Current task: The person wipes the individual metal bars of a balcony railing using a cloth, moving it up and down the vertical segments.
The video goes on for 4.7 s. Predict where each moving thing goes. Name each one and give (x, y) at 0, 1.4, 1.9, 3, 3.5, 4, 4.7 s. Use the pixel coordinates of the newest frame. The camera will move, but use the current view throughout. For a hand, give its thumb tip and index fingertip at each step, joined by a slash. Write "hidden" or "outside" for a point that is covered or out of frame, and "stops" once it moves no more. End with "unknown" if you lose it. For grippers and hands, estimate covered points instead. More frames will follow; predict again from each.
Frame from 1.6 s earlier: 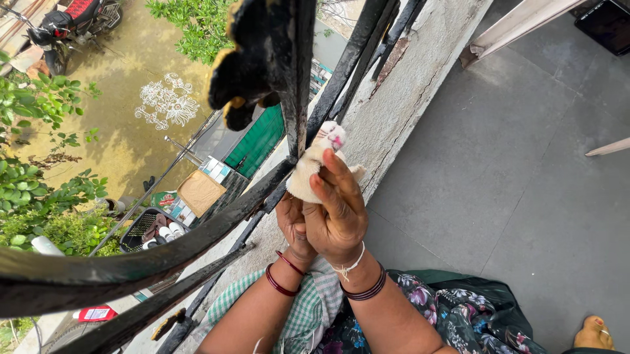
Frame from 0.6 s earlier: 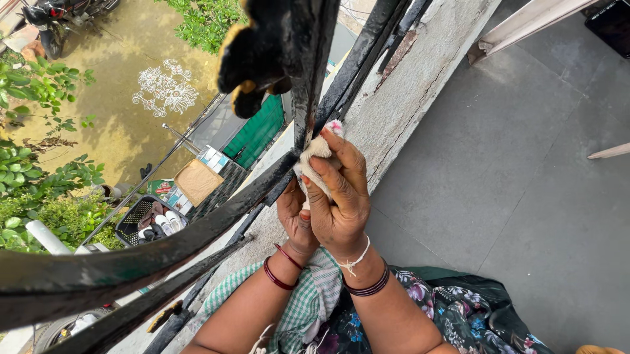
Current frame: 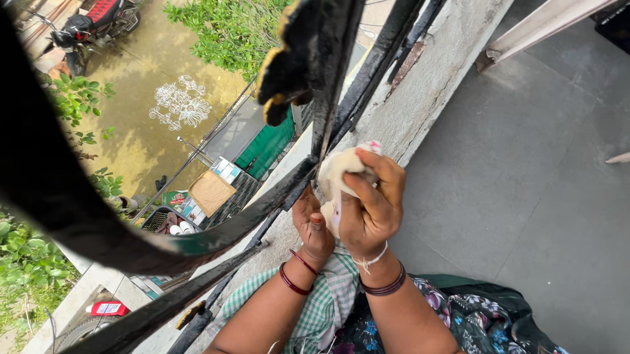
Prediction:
cream cleaning cloth with pink print: (338, 177) (325, 174) (327, 181) (330, 193) (338, 185) (334, 183) (323, 186)
right hand: (341, 180)/(341, 169) (317, 189)/(324, 176) (323, 176)/(330, 171) (318, 164)/(321, 159) (338, 149)/(343, 141) (333, 154)/(338, 149) (312, 182)/(334, 163)

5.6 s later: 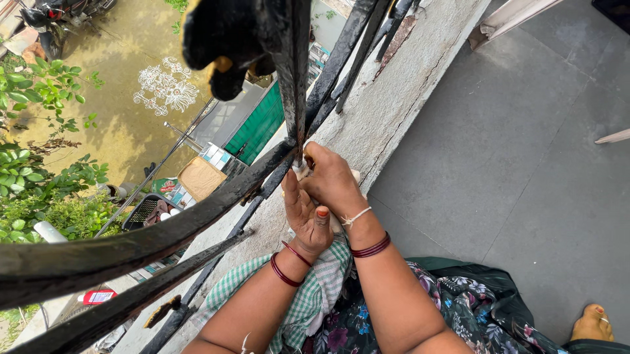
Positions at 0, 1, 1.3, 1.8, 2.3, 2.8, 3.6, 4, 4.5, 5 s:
cream cleaning cloth with pink print: (307, 172) (308, 167) (305, 167) (304, 169) (319, 169) (305, 168) (312, 168) (303, 168) (311, 163) (308, 168)
left hand: (324, 211)/(291, 171) (326, 222)/(319, 181) (325, 220)/(330, 182) (320, 217)/(321, 178) (317, 220)/(299, 176) (315, 212)/(323, 177) (319, 225)/(316, 189) (316, 222)/(321, 186) (327, 229)/(320, 188) (327, 224)/(329, 184)
right hand: (295, 175)/(308, 161) (291, 174)/(310, 157) (292, 175)/(310, 158) (298, 173)/(306, 160) (307, 160)/(317, 148) (294, 175)/(309, 158) (300, 166)/(311, 146) (295, 171)/(306, 153) (301, 166)/(315, 147) (300, 171)/(305, 157)

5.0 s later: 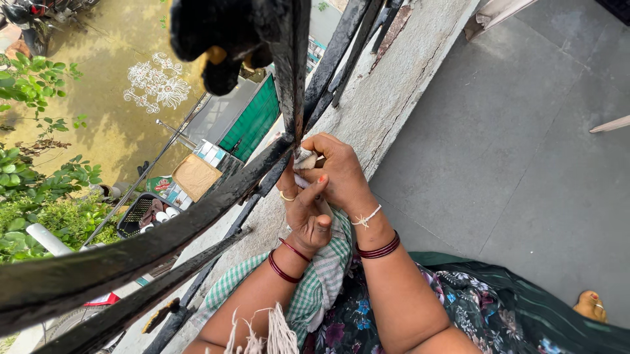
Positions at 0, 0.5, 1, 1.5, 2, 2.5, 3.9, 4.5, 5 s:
cream cleaning cloth with pink print: (306, 163) (314, 162) (313, 161) (317, 151) (332, 132) (335, 122) (355, 87) (348, 94) (352, 88)
left hand: (326, 220)/(327, 179) (337, 226)/(326, 181) (333, 220)/(342, 191) (293, 171)/(314, 176) (346, 176)/(350, 185) (350, 175)/(331, 143) (357, 175)/(355, 164) stops
right hand: (298, 166)/(303, 152) (306, 166)/(311, 149) (316, 161)/(311, 149) (332, 137)/(318, 120) (333, 127)/(345, 90) (340, 130)/(340, 102) (350, 124)/(346, 95) (349, 127)/(354, 86) (349, 127)/(346, 98)

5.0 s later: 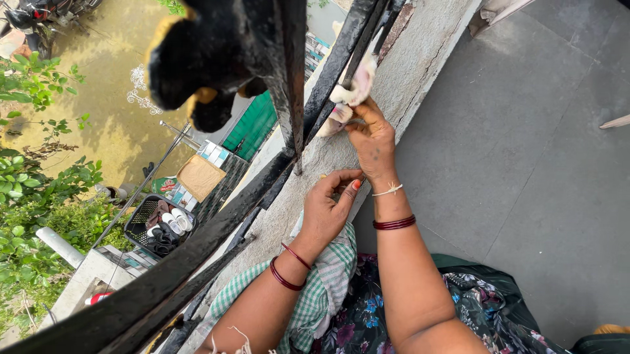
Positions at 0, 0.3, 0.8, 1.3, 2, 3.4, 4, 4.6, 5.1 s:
cream cleaning cloth with pink print: (350, 91) (355, 110) (346, 153) (356, 141) (365, 157) (364, 123) (373, 143) (356, 157) (354, 153)
left hand: (356, 184)/(358, 174) (354, 184)/(357, 175) (344, 180)/(347, 169) (345, 181)/(335, 157) (347, 181)/(318, 142) (344, 198)/(335, 198) (356, 206)/(371, 197) (358, 200)/(366, 191) (367, 196)/(360, 171)
right hand: (348, 131)/(345, 102) (367, 137)/(363, 125) (362, 134)/(360, 127) (362, 127)/(385, 92) (389, 134)/(397, 92) (429, 108)/(435, 95) (415, 125)/(436, 97) (376, 147)/(385, 125) (372, 149)/(373, 138)

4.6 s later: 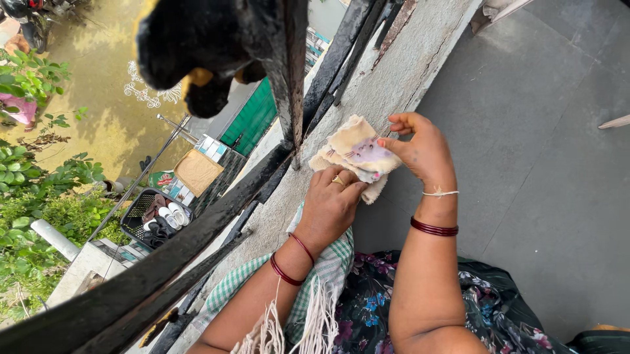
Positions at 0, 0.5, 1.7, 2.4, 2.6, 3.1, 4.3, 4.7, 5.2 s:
cream cleaning cloth with pink print: (356, 152) (354, 148) (332, 152) (336, 150) (335, 151) (337, 151) (407, 91) (361, 84) (340, 74)
left hand: (357, 195)/(366, 186) (366, 191)/(360, 166) (325, 163)/(330, 151) (325, 163)/(328, 148) (326, 163)/(329, 146) (322, 165)/(325, 153) (357, 188)/(367, 175) (353, 179)/(362, 174) (389, 151)/(385, 149)
right hand: (376, 143)/(386, 120) (372, 144)/(374, 133) (352, 176)/(353, 150) (355, 177)/(358, 169) (354, 167)/(356, 167) (354, 173)/(361, 160) (404, 102)/(414, 84) (375, 102)/(359, 91) (330, 87)/(346, 70)

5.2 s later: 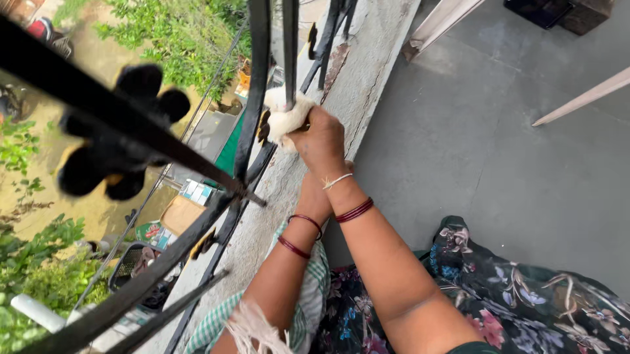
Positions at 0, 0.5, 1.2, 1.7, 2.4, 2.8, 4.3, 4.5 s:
cream cleaning cloth with pink print: (286, 115) (289, 115) (296, 120) (304, 131) (303, 142) (294, 133) stops
left hand: (348, 174)/(345, 172) (342, 179)/(343, 171) (289, 166)/(292, 157) (267, 142)/(276, 120) (274, 146)/(252, 130) (265, 143)/(275, 122) stops
right hand: (280, 128)/(291, 111) (288, 129)/(293, 116) (293, 127)/(301, 114) (298, 148)/(306, 136) (290, 150)/(300, 119) (294, 137)/(303, 115) (290, 136)/(300, 115) (288, 139)/(298, 114)

